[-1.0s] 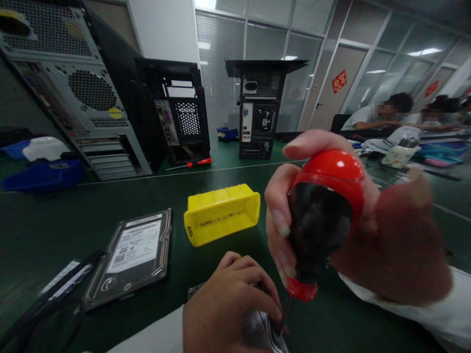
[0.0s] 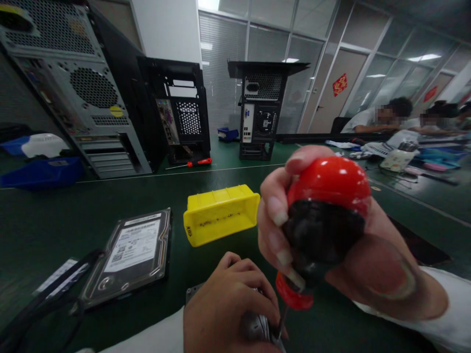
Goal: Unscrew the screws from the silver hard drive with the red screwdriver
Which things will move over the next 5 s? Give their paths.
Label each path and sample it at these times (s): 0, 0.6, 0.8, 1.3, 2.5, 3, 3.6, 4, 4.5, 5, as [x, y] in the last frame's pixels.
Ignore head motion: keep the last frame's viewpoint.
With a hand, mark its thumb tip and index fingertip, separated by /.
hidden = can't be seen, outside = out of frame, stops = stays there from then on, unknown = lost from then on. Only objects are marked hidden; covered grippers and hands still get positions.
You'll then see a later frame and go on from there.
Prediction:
red and black screwdriver: hidden [295, 227] [309, 232] [310, 237] [321, 227] [316, 216] [267, 212] [265, 237] [291, 264] [291, 264]
silver hard drive: [254, 327] [246, 322] [247, 325] [246, 321] [256, 326] [252, 345] [229, 322] stops
left hand: outside/[282, 340] [288, 347]/[279, 336] [284, 352]/[279, 340] outside/[282, 349] [281, 340]/[278, 337] [278, 325]/[284, 327] [216, 223]/[215, 228] [207, 227]/[208, 231] [209, 228]/[211, 231] [220, 222]/[213, 228]

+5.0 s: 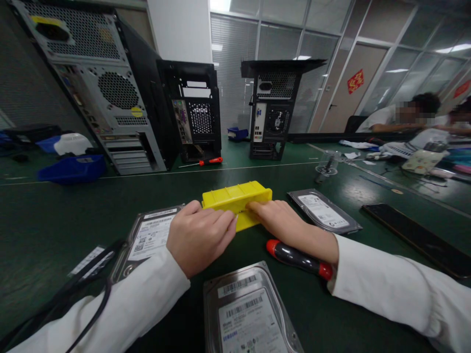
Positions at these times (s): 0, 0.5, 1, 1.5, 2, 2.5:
left hand: [236, 218]/[229, 224] [245, 235]/[233, 246] [256, 253]/[255, 255] [255, 257]/[260, 263] stops
right hand: [253, 223]/[251, 212] [250, 220]/[248, 214] [299, 347]/[283, 323] [295, 316]/[287, 305] [310, 321]/[291, 333] [305, 311]/[296, 330]

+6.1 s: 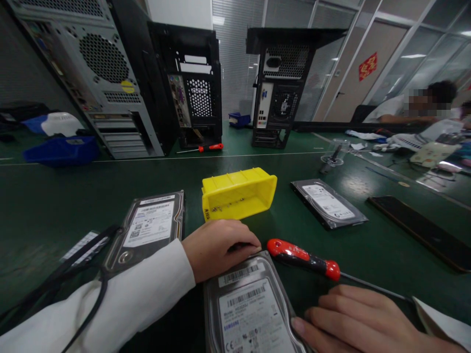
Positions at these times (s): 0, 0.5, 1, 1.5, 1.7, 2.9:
red and black screwdriver: [318, 264] [318, 264] [328, 227] [415, 200] [399, 205] hidden
silver hard drive: [249, 311] [249, 311] [278, 316] [279, 323] [275, 320] [272, 319]
left hand: [256, 251]/[261, 254] [261, 257]/[267, 254] outside/[307, 323] outside/[313, 338] outside/[307, 336] outside/[306, 338]

